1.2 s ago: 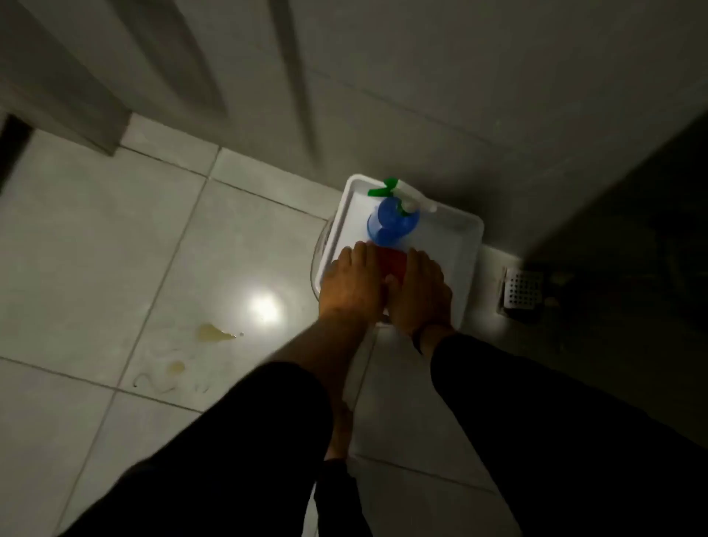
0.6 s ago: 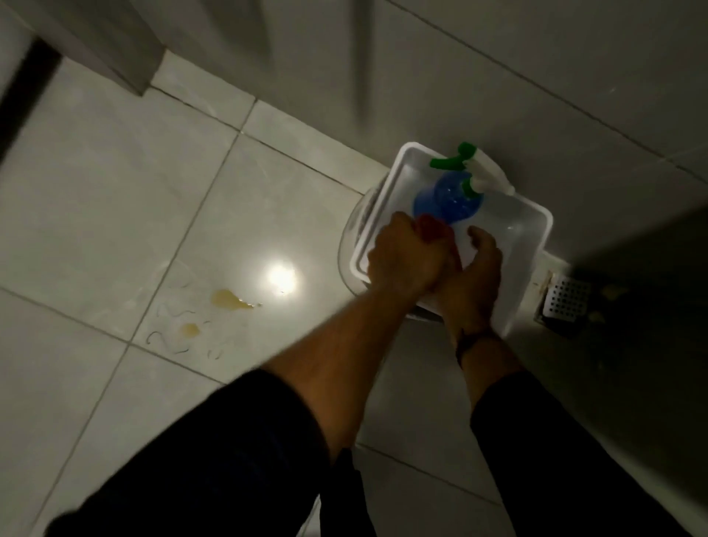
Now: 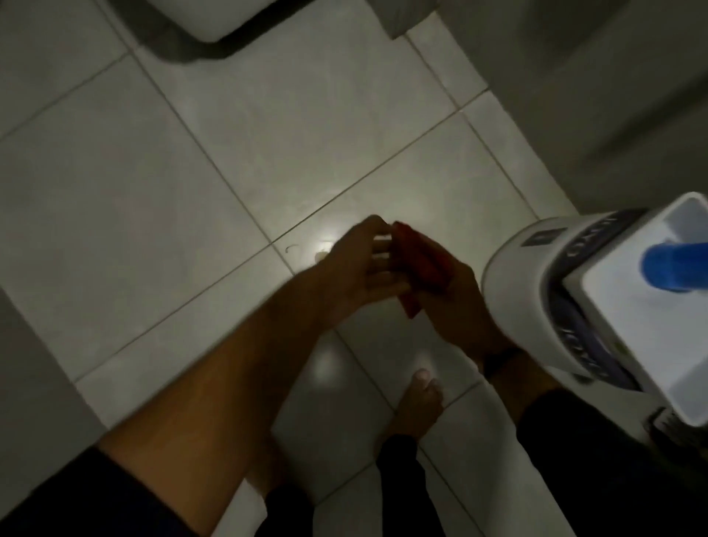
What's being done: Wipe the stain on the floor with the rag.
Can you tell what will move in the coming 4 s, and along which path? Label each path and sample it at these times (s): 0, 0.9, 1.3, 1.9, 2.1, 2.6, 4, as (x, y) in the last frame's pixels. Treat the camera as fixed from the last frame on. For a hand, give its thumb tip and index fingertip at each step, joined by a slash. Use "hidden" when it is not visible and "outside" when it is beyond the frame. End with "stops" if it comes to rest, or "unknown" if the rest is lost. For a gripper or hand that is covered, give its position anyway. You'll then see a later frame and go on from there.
red rag: (418, 264) (302, 221) (314, 237) (324, 251) (367, 298) (402, 259) (323, 291)
left hand: (394, 233)/(407, 247) (271, 281)/(251, 259) stops
right hand: (408, 276)/(406, 234) (290, 245)/(292, 211) (304, 256)/(303, 224) (324, 281)/(324, 251) (365, 298)/(366, 273) (393, 274)/(408, 251) (314, 301)/(309, 279)

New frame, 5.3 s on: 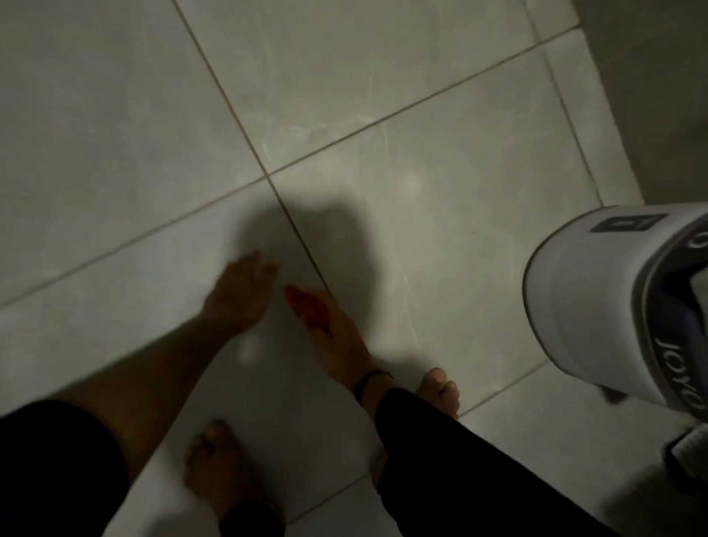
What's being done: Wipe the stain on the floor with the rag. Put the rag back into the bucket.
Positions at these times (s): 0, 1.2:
red rag: (309, 307) outside
left hand: (272, 273)/(263, 257) outside
right hand: (301, 312)/(295, 296) outside

